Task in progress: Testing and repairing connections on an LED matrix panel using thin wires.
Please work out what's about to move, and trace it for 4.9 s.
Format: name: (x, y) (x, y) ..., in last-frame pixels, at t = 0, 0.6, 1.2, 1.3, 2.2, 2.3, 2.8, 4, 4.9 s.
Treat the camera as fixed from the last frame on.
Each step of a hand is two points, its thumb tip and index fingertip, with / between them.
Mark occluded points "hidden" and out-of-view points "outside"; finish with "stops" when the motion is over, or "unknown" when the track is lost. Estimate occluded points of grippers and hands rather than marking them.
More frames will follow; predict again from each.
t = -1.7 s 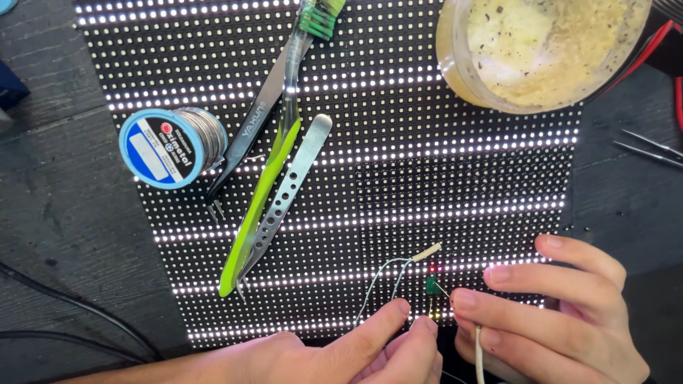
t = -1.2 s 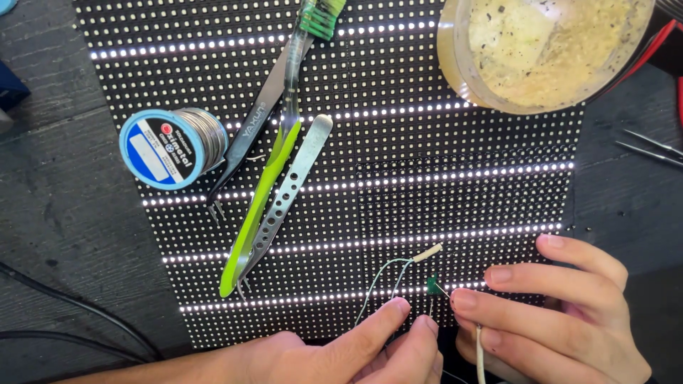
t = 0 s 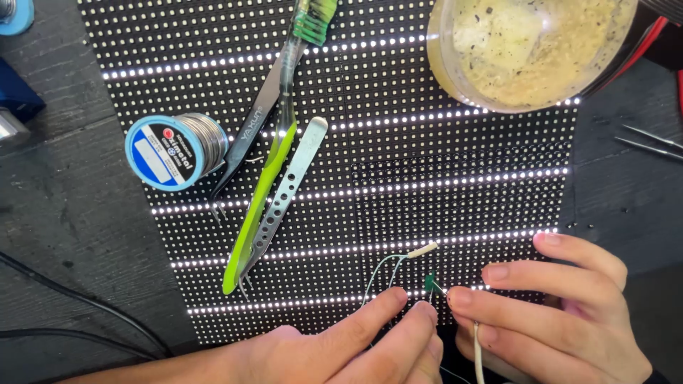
thin twin wires with cream sleeve: (407, 257) (411, 255) (409, 254) (408, 254) (409, 254) (410, 254) (408, 254) (405, 254) (421, 249)
white wire with needle probe tip: (477, 335) (490, 330) (485, 326) (484, 325) (486, 332) (486, 332) (484, 329) (485, 330) (502, 331)
left hand: (417, 361)/(431, 331) (425, 360)/(437, 328) (423, 357)/(435, 330) (420, 359)/(435, 332) (430, 365)/(430, 328) (428, 362)/(429, 330) (427, 360)/(430, 332) (425, 364)/(422, 332) (473, 352)/(448, 323)
right hand: (460, 318)/(482, 330) (466, 317)/(494, 323) (460, 312)/(487, 314) (459, 316)/(490, 315) (463, 319)/(486, 326) (461, 320)/(487, 325) (461, 313)/(485, 320) (457, 313)/(487, 323) (475, 320)/(501, 319)

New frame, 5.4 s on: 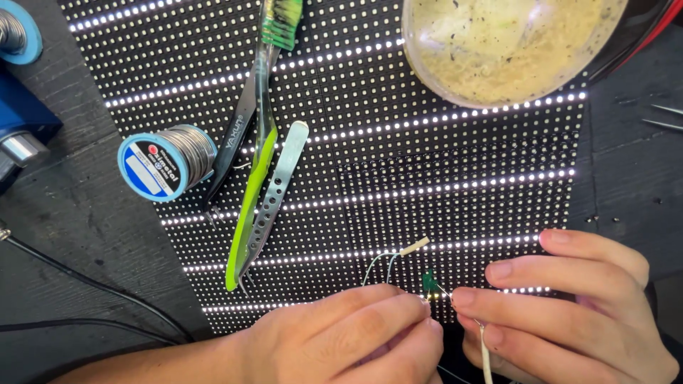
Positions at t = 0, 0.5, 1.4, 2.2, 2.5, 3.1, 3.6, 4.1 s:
thin twin wires with cream sleeve: (398, 254) (398, 252) (389, 250) (388, 249) (385, 249) (393, 251) stops
left hand: (434, 363)/(432, 330) (423, 320)/(420, 329) (421, 296)/(400, 315) (420, 303)/(390, 322) (414, 304)/(384, 320) (424, 302)/(388, 325) (428, 299)/(394, 320) (434, 300)/(398, 318)
right hand: (469, 323)/(480, 326) (494, 273)/(494, 310) (471, 295)/(477, 320) (468, 314)/(478, 326) (466, 310)/(478, 323) (469, 318)/(479, 323) (473, 307)/(482, 318) (474, 313)/(481, 324)

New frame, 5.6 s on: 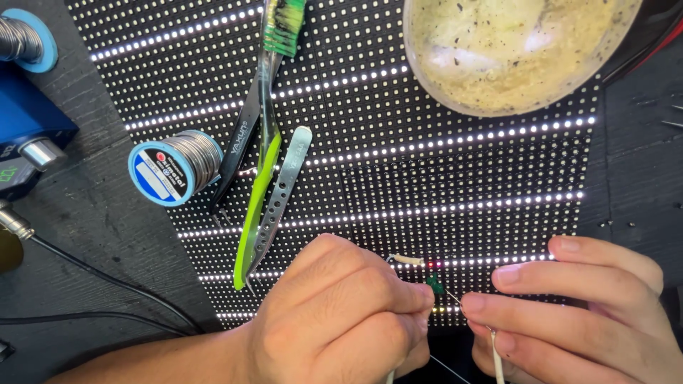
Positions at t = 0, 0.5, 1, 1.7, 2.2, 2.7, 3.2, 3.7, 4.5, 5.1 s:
thin twin wires with cream sleeve: (397, 258) (399, 258) (399, 257) (401, 257) (402, 256) (405, 256) (411, 257) (428, 253) stops
white wire with needle probe tip: (494, 342) (495, 343) (496, 343) (496, 343) (495, 342) (497, 342) (503, 345) (517, 340) stops
left hand: (434, 313)/(398, 329) (436, 311)/(401, 329) (437, 312)/(396, 331) (436, 313)/(399, 330) (437, 311)/(401, 328) (441, 309)/(404, 326) (441, 307)/(402, 335) (467, 298)/(430, 320) (470, 296)/(434, 317) (466, 300)/(426, 321)
right hand: (476, 315)/(484, 332) (484, 319)/(486, 335) (481, 313)/(489, 334) (493, 314)/(490, 332) (494, 291)/(500, 322) (500, 295)/(497, 324) (483, 329)/(491, 334) (508, 334)/(499, 334) (510, 334)/(504, 332) (512, 338)/(506, 334)

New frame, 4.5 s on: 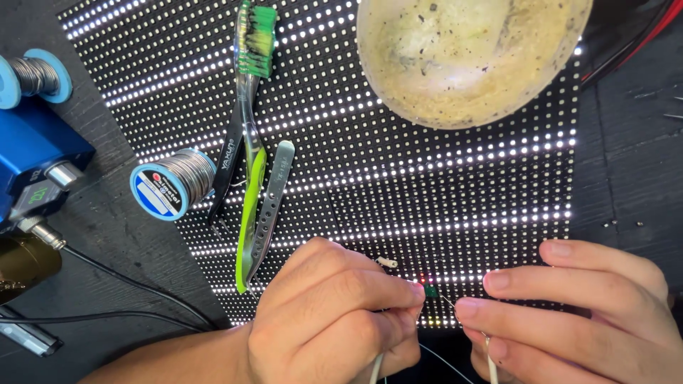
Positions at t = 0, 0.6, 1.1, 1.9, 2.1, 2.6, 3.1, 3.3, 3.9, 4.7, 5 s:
thin twin wires with cream sleeve: (384, 261) (382, 263) (382, 263) (385, 262) (387, 262) (393, 262) (393, 261) (395, 261) (404, 261) (411, 260) (411, 259)
white wire with needle probe tip: (489, 347) (486, 348) (486, 350) (488, 347) (490, 348) (493, 347) (494, 347) (495, 348) (501, 348) stops
left hand: (422, 308)/(392, 326) (419, 311)/(384, 330) (420, 316)/(388, 327) (429, 314)/(394, 328) (432, 314)/(400, 325) (434, 309)/(405, 322) (435, 314)/(404, 322) (434, 308)/(402, 327) (448, 318)/(411, 325) (456, 322)/(420, 323) (456, 321)/(422, 322)
right hand: (479, 342)/(475, 339) (481, 346)/(478, 341) (480, 338)/(472, 339) (481, 337)/(474, 336) (481, 334)/(476, 336) (484, 342)/(479, 341) (483, 338)/(477, 338) (483, 340)/(478, 340) (494, 346)/(485, 340) (499, 342)/(489, 341) (498, 348)/(491, 342)

